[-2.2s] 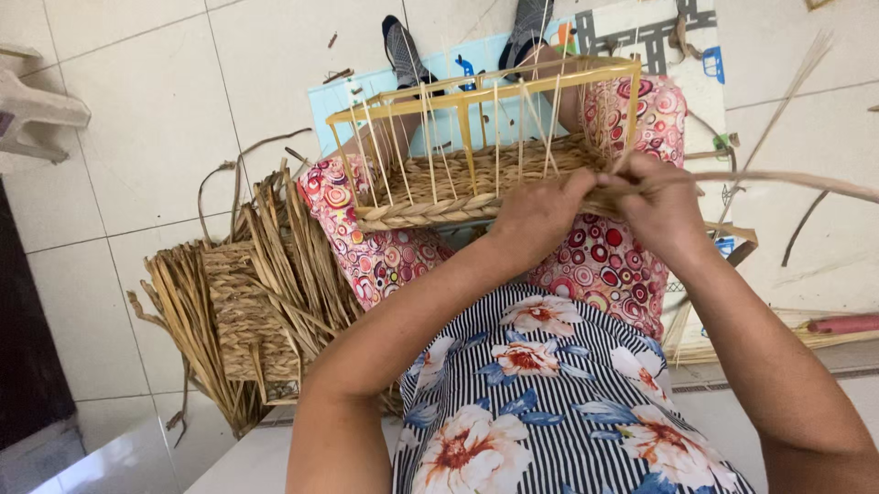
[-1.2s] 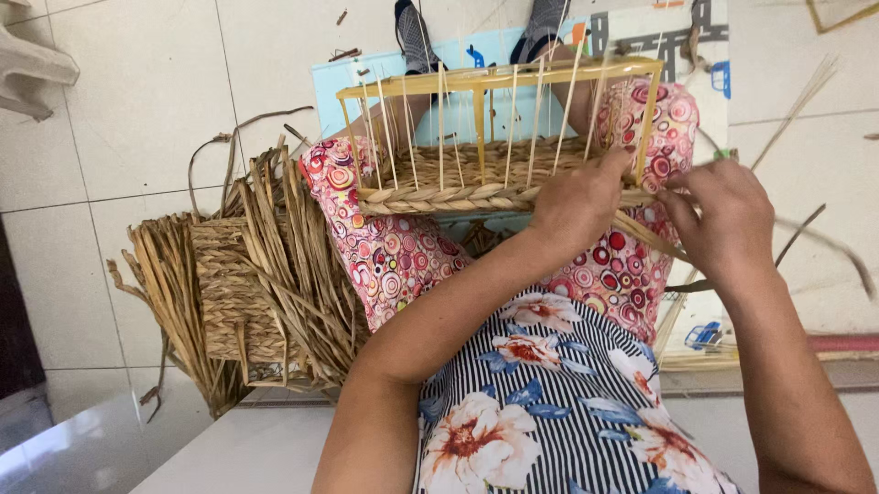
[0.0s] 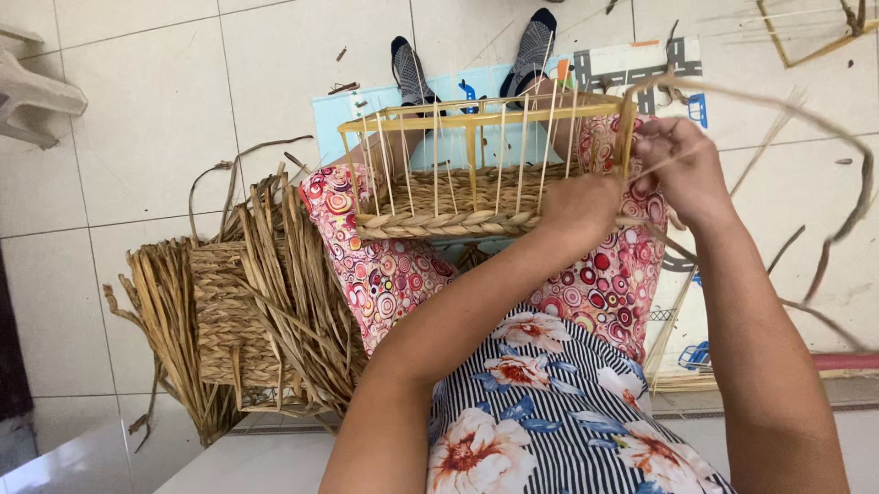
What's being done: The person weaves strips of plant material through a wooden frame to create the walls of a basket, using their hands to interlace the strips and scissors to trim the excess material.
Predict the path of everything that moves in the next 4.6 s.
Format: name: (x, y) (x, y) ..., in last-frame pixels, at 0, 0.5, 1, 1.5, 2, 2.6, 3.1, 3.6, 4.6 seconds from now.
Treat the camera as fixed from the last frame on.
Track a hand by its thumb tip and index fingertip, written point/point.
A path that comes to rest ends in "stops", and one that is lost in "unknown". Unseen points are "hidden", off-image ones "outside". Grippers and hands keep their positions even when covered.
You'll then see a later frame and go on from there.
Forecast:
long dried plant strip: (797, 110) (683, 175) (683, 193) (711, 188) (731, 201) (552, 304) (475, 377) (465, 351) (692, 82)
thin dried plant strip: (680, 250) (693, 246) (687, 250) (695, 250) (706, 264) (728, 272) (748, 172) (666, 72) (589, 337)
left hand: (615, 211)/(601, 198) (617, 200)/(610, 192) (616, 194)/(605, 198) (630, 192)/(602, 196) (627, 176)/(600, 186) (614, 199)/(612, 190) (617, 213)/(617, 204) (618, 168)/(602, 156) (556, 305)/(599, 275)
right hand: (642, 138)/(645, 133) (673, 198)/(661, 190) (707, 158)/(723, 149) (783, 144)/(759, 162) (784, 178)/(769, 196) (609, 400)/(564, 377) (636, 180)/(633, 178) (652, 163)/(605, 185) (606, 199)/(620, 190)

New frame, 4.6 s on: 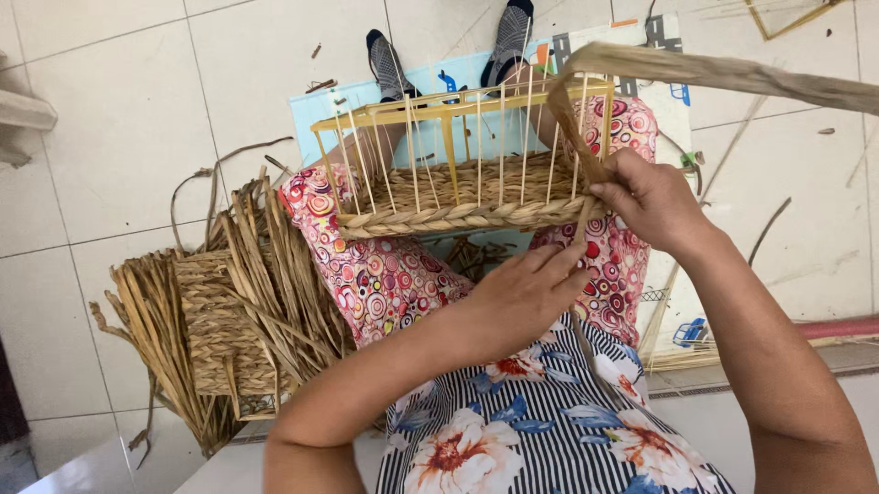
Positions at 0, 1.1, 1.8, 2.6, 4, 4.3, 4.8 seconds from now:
partly woven basket frame: (467, 159) (468, 159) (469, 162) (488, 169) (511, 150) stops
long dried plant strip: (673, 69) (438, 143) (423, 148) (422, 243) (506, 275) stops
thin dried plant strip: (582, 329) (604, 309) (541, 227) hidden hidden hidden hidden
wide pale dried plant strip: hidden hidden hidden hidden (242, 278) (247, 280) (214, 243)
left hand: (548, 300)/(589, 267) (545, 237)/(545, 220) (514, 245)/(513, 235) (564, 227)/(559, 199) (274, 271)/(277, 275) (275, 299)/(268, 301) (250, 274)/(248, 277)
right hand: (594, 190)/(607, 180) (588, 181)/(579, 172) (550, 195)/(554, 195) (586, 208)/(580, 202) (663, 154)/(655, 156) (664, 159)/(660, 149) (667, 156)/(665, 147)

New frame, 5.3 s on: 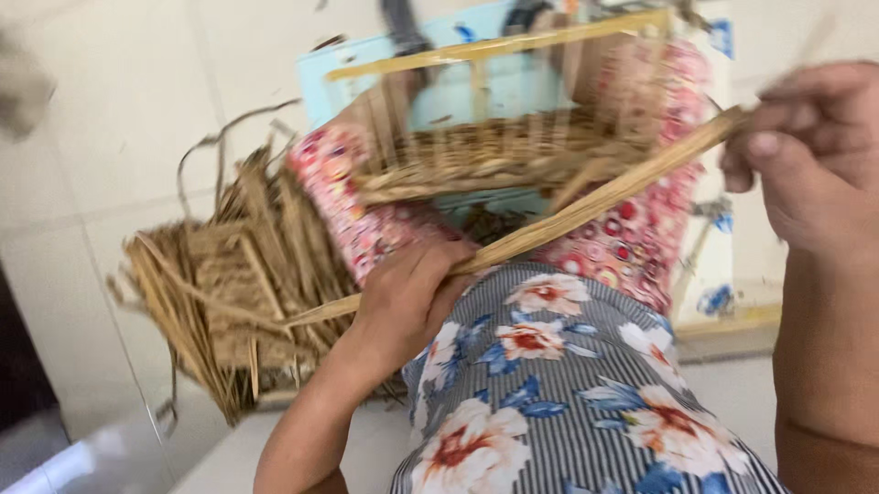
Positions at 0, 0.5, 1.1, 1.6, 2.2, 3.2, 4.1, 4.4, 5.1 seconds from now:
partly woven basket frame: (501, 117) (501, 117) (501, 117) (501, 117) (501, 117) (501, 117) (726, 104) (744, 101) (704, 117)
red-handled scissors: hidden hidden (631, 176) (678, 226) (720, 259) (713, 289) (769, 260) hidden hidden
long dried plant strip: (577, 185) (577, 185) (577, 185) (577, 185) (577, 185) (577, 185) (577, 185) (778, 206) (735, 220)
wide pale dried plant strip: (549, 228) (597, 214) (625, 248) (662, 351) (662, 300) (716, 225) (515, 199) (529, 186) (495, 178)
left hand: (473, 281)/(471, 253) (594, 250)/(591, 200) (613, 279)/(612, 259) (647, 375)/(647, 353) (655, 319)/(653, 297) (712, 223)/(720, 211) (670, 198)/(689, 172) (709, 208)/(729, 183) (696, 203)/(691, 199)
right hand: (763, 136)/(778, 95) (633, 190)/(630, 178) (630, 187)/(638, 184) (656, 241)/(692, 236) (699, 269)/(704, 262) (698, 308)/(703, 282) (757, 257)/(776, 266) (807, 228)/(814, 213) (740, 209)/(753, 183)

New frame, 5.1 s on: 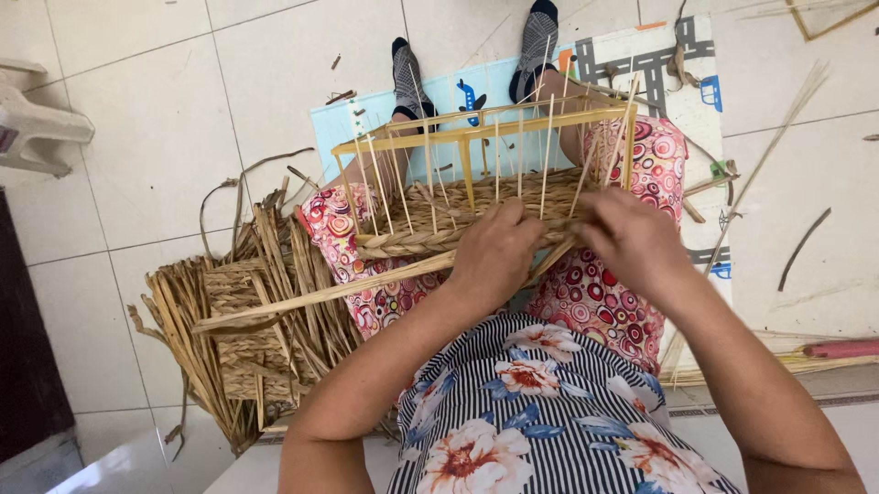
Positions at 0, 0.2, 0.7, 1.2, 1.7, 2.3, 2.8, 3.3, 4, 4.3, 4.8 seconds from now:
long dried plant strip: (549, 261) (544, 263) (563, 245) (548, 223) (428, 178) (513, 223) (357, 272) (368, 247) (357, 269) (352, 300) (352, 303)
wide pale dried plant strip: (357, 285) (357, 285) (385, 280) (346, 293) (434, 272) (458, 273) (367, 320) (357, 222) (348, 151) (374, 226) (376, 264)
left hand: (540, 233)/(536, 231) (545, 238)/(544, 232) (548, 238)/(552, 222) (530, 219)/(514, 206) (392, 204)/(385, 159) (531, 231)/(548, 238) (509, 263)/(505, 247) (477, 228)/(479, 219) (529, 221)/(519, 231) (516, 241)/(502, 218) (518, 275)/(490, 267)
right hand: (578, 226)/(578, 198) (570, 249)/(572, 241) (575, 207)/(578, 204) (575, 213)/(578, 211) (544, 220)/(548, 222) (547, 213)/(552, 208) (538, 216)/(538, 210) (534, 215)/(543, 200) (545, 237)/(548, 227) (521, 229)/(523, 225) (524, 217)/(522, 218)

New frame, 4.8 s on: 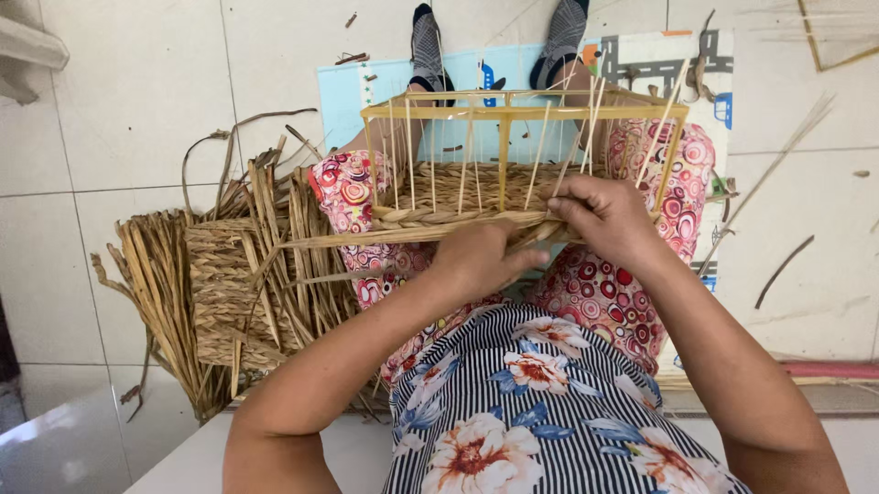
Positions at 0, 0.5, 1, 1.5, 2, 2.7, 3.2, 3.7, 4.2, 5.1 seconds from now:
partly woven basket frame: (519, 167) (528, 165) (543, 166) (536, 163) (541, 162) (544, 160) (544, 170) (542, 165) (546, 168) (541, 176)
long dried plant strip: (364, 274) (367, 229) (466, 110) (390, 129) (373, 226) (370, 228) (355, 250) (355, 250) (355, 250) (470, 290)
wide pale dried plant strip: (391, 236) (375, 236) (384, 236) (531, 232) (535, 228) (386, 99) (527, 74) (567, 62) (606, 75) (706, 102)
left hand: (540, 262)/(509, 251) (503, 197)/(521, 183) (533, 242)/(538, 224) (552, 233)/(547, 223) (521, 265)/(513, 221) (513, 230)/(510, 214) (519, 177)/(524, 151) (512, 156)/(521, 139) (508, 186)/(511, 167) (440, 243)/(438, 244)
right hand: (553, 204)/(550, 204) (562, 202)/(562, 196) (555, 206)/(563, 198) (538, 211)/(556, 210) (549, 199)/(543, 185) (524, 208)/(535, 198) (543, 184)/(554, 161) (533, 175)/(543, 171) (550, 184)/(570, 138) (497, 205)/(503, 210)

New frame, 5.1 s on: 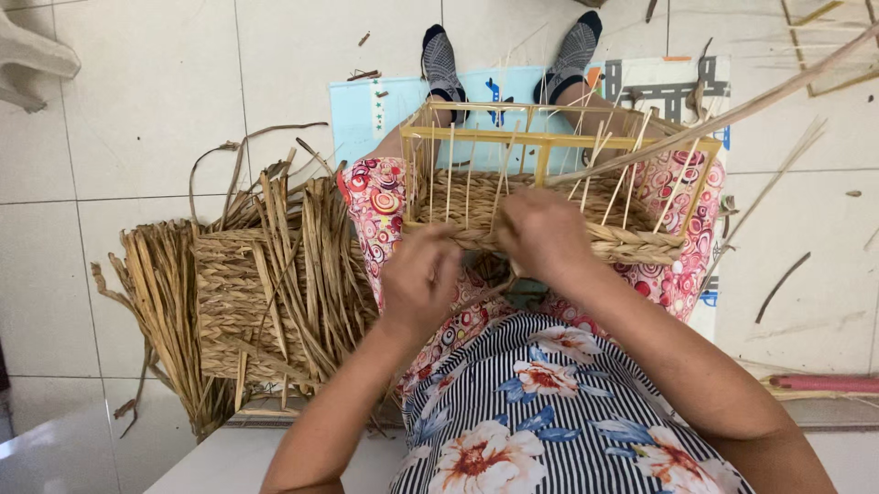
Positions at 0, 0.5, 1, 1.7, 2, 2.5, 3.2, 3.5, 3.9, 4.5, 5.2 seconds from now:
long dried plant strip: (481, 295) (499, 251) (409, 278) (347, 280) (332, 268) (355, 256) (395, 178) (472, 323) (390, 284) (359, 304) (338, 228)
wide pale dried plant strip: (714, 121) (573, 196) (368, 235) (350, 238) (325, 255) (331, 268) (467, 310) (444, 322) (508, 269) (466, 307) (497, 218)
left hand: (454, 248)/(451, 249) (466, 233)/(454, 227) (262, 251)/(276, 244) (462, 214)/(479, 185) (457, 208)/(472, 201) (470, 213)/(476, 209) (497, 219)/(500, 222) (511, 217)/(505, 220) (522, 257)/(522, 218) (487, 223)/(492, 214) (458, 216)/(454, 212)
right hand: (508, 214)/(514, 219) (446, 324)/(432, 311) (560, 233)/(549, 219) (530, 214)/(530, 204) (522, 214)/(516, 195) (535, 221)/(520, 208) (529, 221)/(533, 216) (537, 230)/(531, 222) (505, 214)/(514, 215) (525, 211)/(528, 205) (525, 206)/(531, 205)

